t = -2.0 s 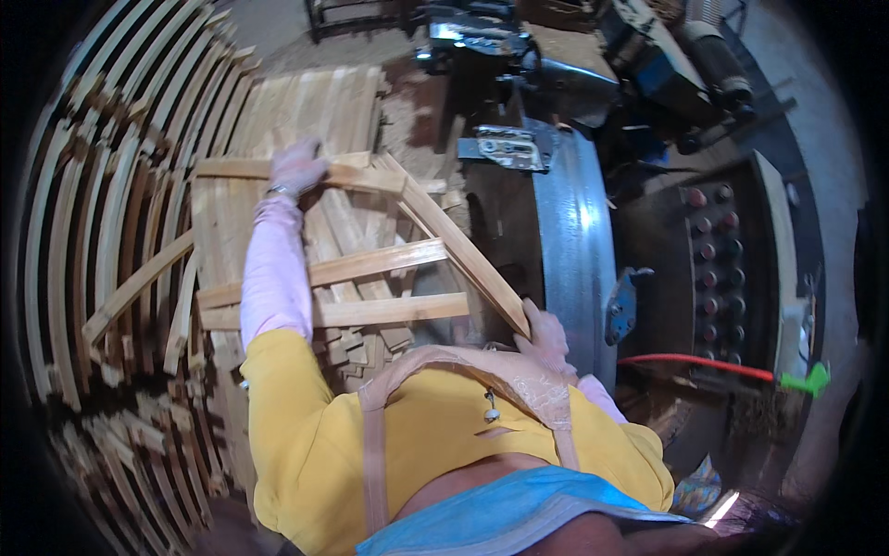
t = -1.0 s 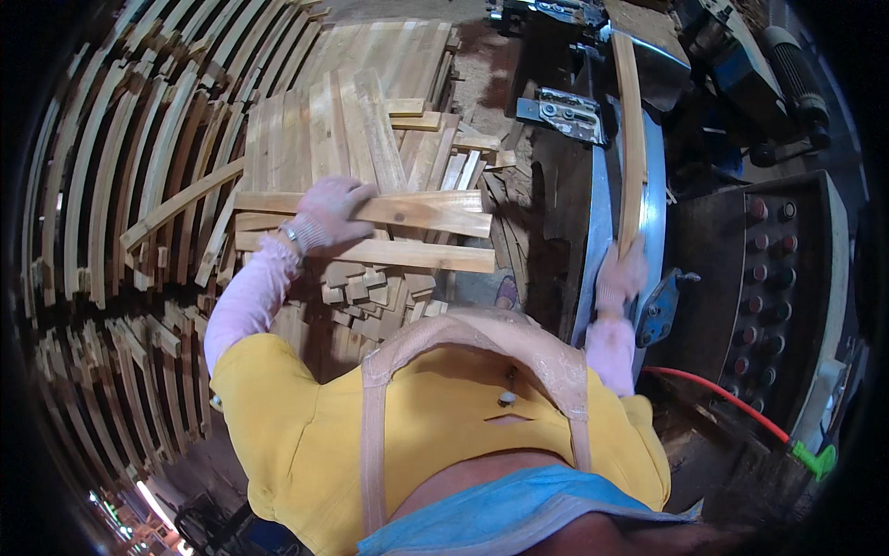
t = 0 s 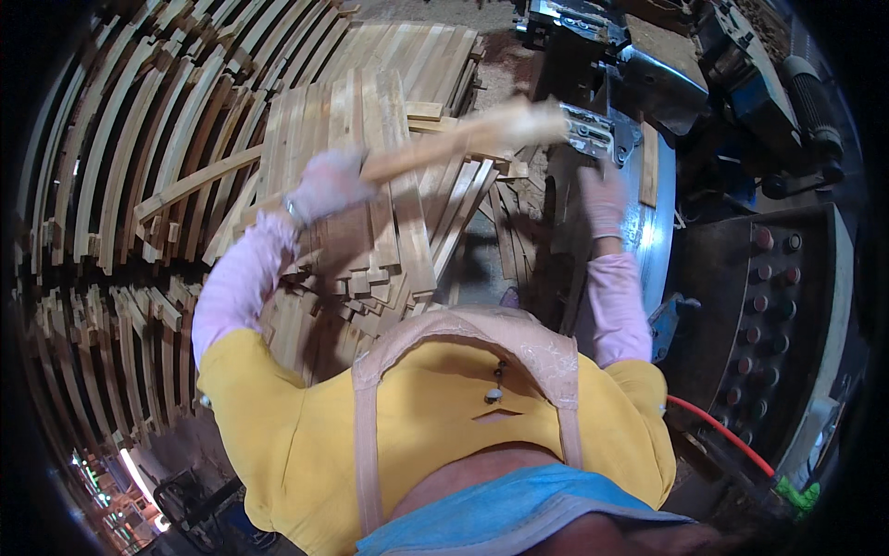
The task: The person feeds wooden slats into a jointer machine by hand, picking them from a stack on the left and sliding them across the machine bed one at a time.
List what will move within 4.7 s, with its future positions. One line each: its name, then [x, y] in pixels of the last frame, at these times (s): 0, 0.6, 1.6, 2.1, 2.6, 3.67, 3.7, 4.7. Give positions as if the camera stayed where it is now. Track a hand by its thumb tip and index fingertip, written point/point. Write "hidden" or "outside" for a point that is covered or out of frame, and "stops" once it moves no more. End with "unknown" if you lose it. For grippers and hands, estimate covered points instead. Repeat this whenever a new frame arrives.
bunch of wooden slats: [410, 156] [523, 154] [626, 289] [667, 164] [625, 277] [660, 168] [660, 168] hidden
wooden slat: [512, 236] [638, 237] [656, 139] hidden hidden hidden hidden hidden
bunch of wooden slats: [404, 188] [404, 188] [404, 188] [394, 168] [404, 182] [559, 172] [570, 181] [600, 190]
left hand: [373, 187]/[364, 161] [543, 153]/[537, 158] [581, 225]/[570, 189] [452, 142]/[422, 110] [423, 142]/[400, 106] [553, 127]/[547, 111] [563, 135]/[557, 116] [485, 101]/[488, 87]
right hand: [583, 169]/[592, 157] [618, 310]/[631, 298] [570, 395]/[602, 380] [642, 245]/[673, 242] [575, 391]/[604, 380] [553, 280]/[590, 247] [562, 285]/[598, 257] [550, 240]/[558, 221]

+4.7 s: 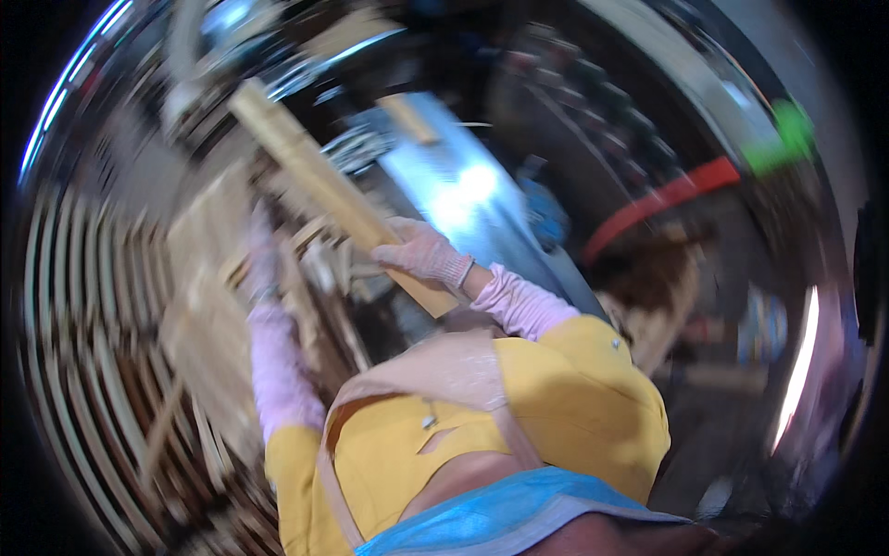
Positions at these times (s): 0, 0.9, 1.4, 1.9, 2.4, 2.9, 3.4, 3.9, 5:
bunch of wooden slats: [340, 195] [324, 228] [457, 158] [433, 156] [423, 143] [396, 120] hidden hidden hidden
pair of wooden slats: [219, 332] [219, 332] [219, 332] [233, 339] [237, 331] [267, 182] [436, 140] [427, 160] [393, 115]
wooden slat: hidden hidden hidden hidden hidden [233, 351] [233, 351] hidden [244, 329]
left hand: [266, 215]/[263, 202] [303, 211]/[309, 203] [343, 241]/[320, 229] [253, 326]/[220, 321] [246, 327]/[221, 325] [351, 185]/[338, 169] [339, 237]/[325, 231] [198, 316]/[180, 321] [252, 289]/[252, 287]
right hand: [374, 255]/[374, 237] [404, 310]/[407, 254] [504, 236]/[516, 211] [491, 228]/[495, 203] [466, 197]/[469, 183] [409, 263]/[408, 215] [495, 216]/[512, 192] [490, 242]/[499, 218] [288, 272]/[257, 238]

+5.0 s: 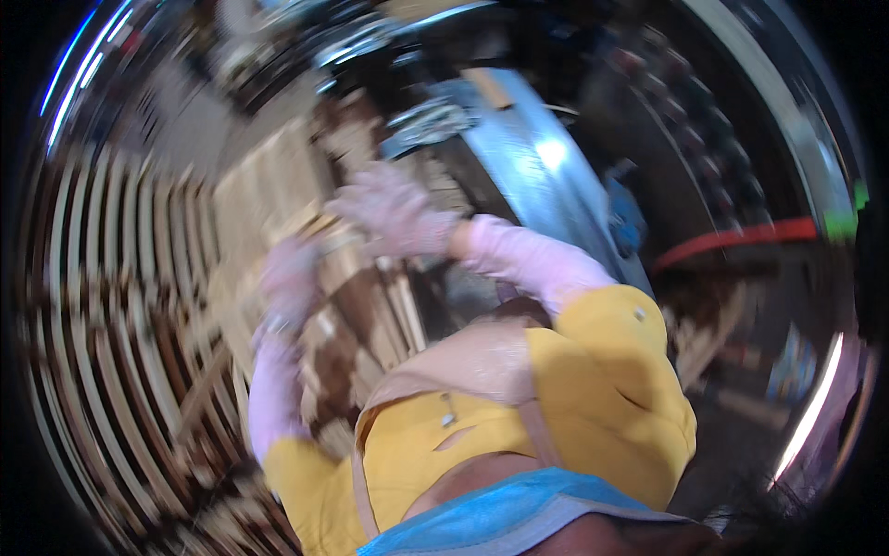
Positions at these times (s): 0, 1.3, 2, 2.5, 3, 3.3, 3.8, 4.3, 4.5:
wooden slat: [303, 299] [550, 151] [517, 102] hidden hidden hidden hidden hidden hidden
pair of wooden slats: hidden hidden [338, 239] [566, 178] [513, 87] [559, 184] [514, 116] [459, 83] [459, 83]
pair of wooden slats: hidden hidden hidden [291, 319] [291, 319] [284, 316] [274, 295] [460, 137] [540, 170]
left hand: [315, 257]/[314, 255] [320, 268]/[278, 269] [308, 228]/[316, 228] [439, 225]/[427, 214] [352, 239]/[323, 230] [316, 319]/[274, 312] [290, 287]/[273, 293] [451, 169]/[425, 147] [415, 220]/[392, 205]
right hand: [360, 244]/[329, 206] [557, 218]/[552, 194] [389, 241]/[371, 191] [595, 268]/[607, 239] [538, 154]/[549, 126] [595, 277]/[604, 253] [535, 157]/[534, 147] [517, 243]/[531, 198] [581, 269]/[597, 238]

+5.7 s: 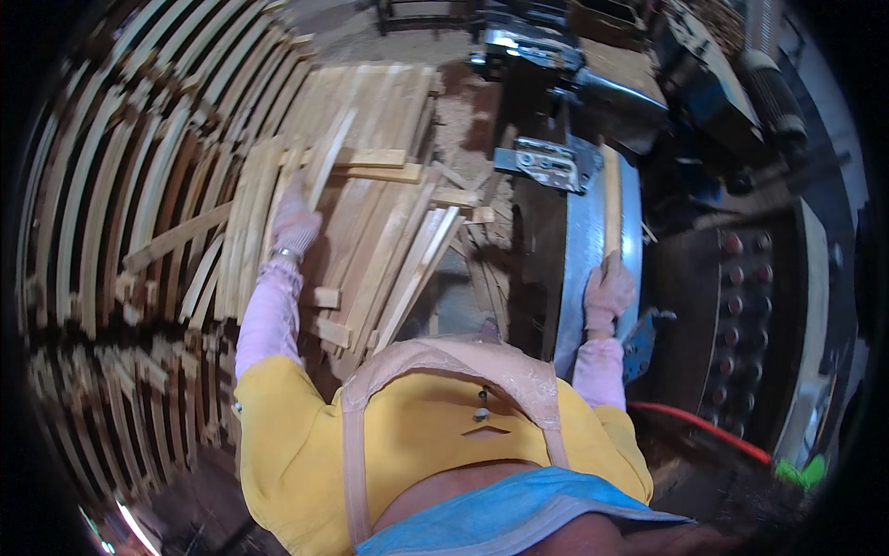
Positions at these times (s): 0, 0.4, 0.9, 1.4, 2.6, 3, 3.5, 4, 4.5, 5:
pair of wooden slats: [611, 208] [617, 184] hidden hidden hidden hidden hidden hidden hidden hidden
pair of wooden slats: [308, 202] [454, 144] [619, 246] [619, 172] [602, 162] hidden hidden hidden hidden hidden
pair of wooden slats: hidden [270, 230] [270, 230] [270, 230] [544, 175] [628, 214] [605, 226] [604, 210] [615, 180] hidden
wooden slat: hidden hidden hidden hidden [239, 231] [239, 231] [233, 230] [284, 222] [528, 193] [612, 205]
wooden slat: hidden hidden hidden hidden [227, 232] [227, 232] [222, 231] [275, 225] [478, 199] [420, 205]
left hand: [312, 215]/[298, 179] [464, 129]/[456, 130] [471, 232]/[457, 211] [336, 199]/[312, 179] [533, 212]/[513, 174] [412, 225]/[394, 207] [264, 224]/[238, 204] [305, 201]/[296, 187] [472, 164]/[491, 159] [416, 190]/[428, 185]
right hand: [598, 269]/[612, 256] [494, 244]/[510, 199] [592, 336]/[618, 322] [603, 248]/[625, 235] [531, 300]/[568, 270] [604, 302]/[633, 290] [596, 319]/[618, 309] [605, 267]/[620, 257] [529, 262]/[533, 243] [607, 246]/[613, 235]

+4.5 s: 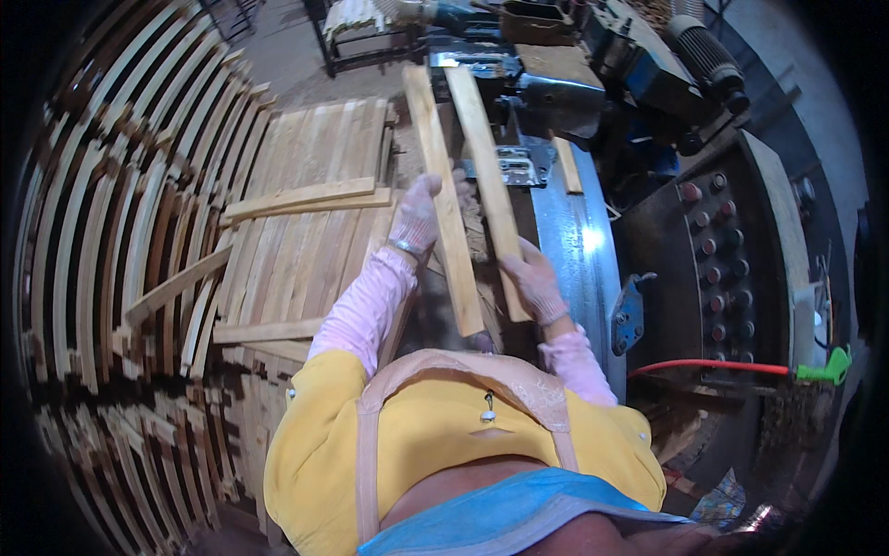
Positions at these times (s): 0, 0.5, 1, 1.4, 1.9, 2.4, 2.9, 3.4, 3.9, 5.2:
wooden slat: [488, 188] [570, 189] [554, 154] hidden hidden hidden hidden hidden hidden hidden
wooden slat: [444, 202] [393, 221] [459, 172] [574, 211] [563, 164] hidden hidden hidden hidden hidden
pair of wooden slats: [306, 200] [306, 200] [306, 200] [314, 206] [424, 121] [596, 237] [565, 152] [569, 216] [529, 181] hidden
wooden slat: [178, 282] [178, 282] [178, 282] [178, 282] [178, 282] [178, 282] [169, 291] [193, 267] [342, 137] [555, 167]
wooden slat: hidden hidden hidden hidden hidden hidden hidden hidden [191, 305] [237, 268]
left hand: [434, 177]/[451, 170] [386, 213]/[397, 207] [430, 197]/[417, 161] [322, 214]/[326, 195] [419, 95]/[431, 94] [424, 226]/[414, 210] [184, 282]/[182, 282] [197, 278]/[193, 277] [358, 193]/[349, 182] [252, 276]/[249, 278]
right hand: [503, 257]/[504, 240] [575, 232]/[578, 219] [477, 237]/[479, 217] [581, 274]/[589, 262] [470, 244]/[491, 195] [586, 319]/[615, 309] [576, 234]/[596, 219] [580, 288]/[599, 274] [378, 251]/[377, 247] [439, 228]/[435, 216]

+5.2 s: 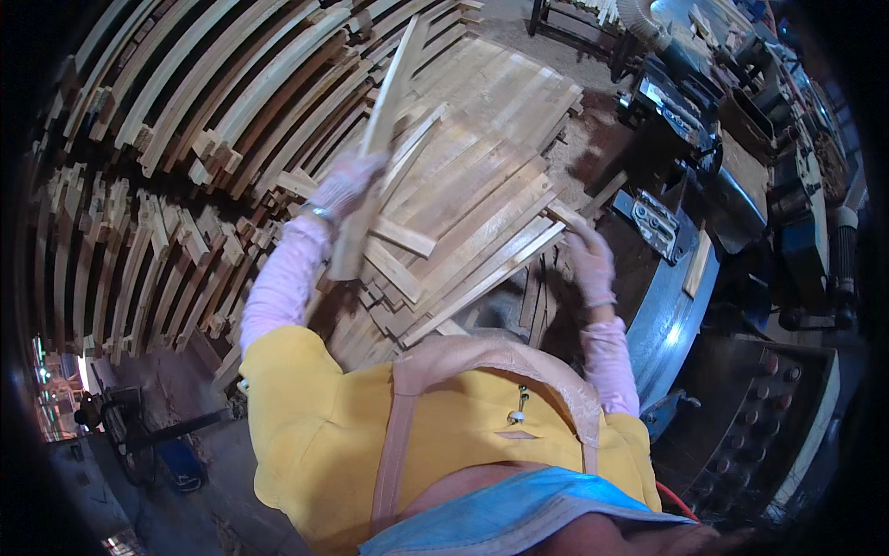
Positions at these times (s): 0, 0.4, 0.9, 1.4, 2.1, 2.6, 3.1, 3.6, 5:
wooden slat: [378, 146] [685, 263] [693, 286] [693, 286] hidden hidden hidden hidden hidden
pair of wooden slats: [399, 164] [381, 175] [420, 164] [657, 301] [716, 257] [674, 323] [700, 274] hidden hidden
pair of wooden slats: [368, 234] [368, 234] [368, 234] [368, 234] [361, 222] [382, 241] [573, 180] [657, 369] [695, 279]
bunch of pale wooden slats: [486, 275] [486, 275] [486, 275] [486, 275] [486, 275] [486, 275] [486, 275] [509, 262] [563, 218]
left hand: [387, 163]/[380, 161] [423, 190]/[408, 152] [431, 166]/[418, 154] [598, 263]/[595, 231] [349, 224]/[369, 198] [361, 241]/[372, 220] [583, 159]/[581, 166] [506, 299]/[517, 263] [579, 211]/[574, 165]
right hand: [575, 237]/[577, 224] [636, 326]/[655, 321] [674, 249]/[679, 251] [600, 382]/[630, 372] [676, 315]/[697, 313] [636, 382]/[655, 380] [609, 280]/[625, 261] [595, 425]/[622, 424] [632, 275]/[634, 267]

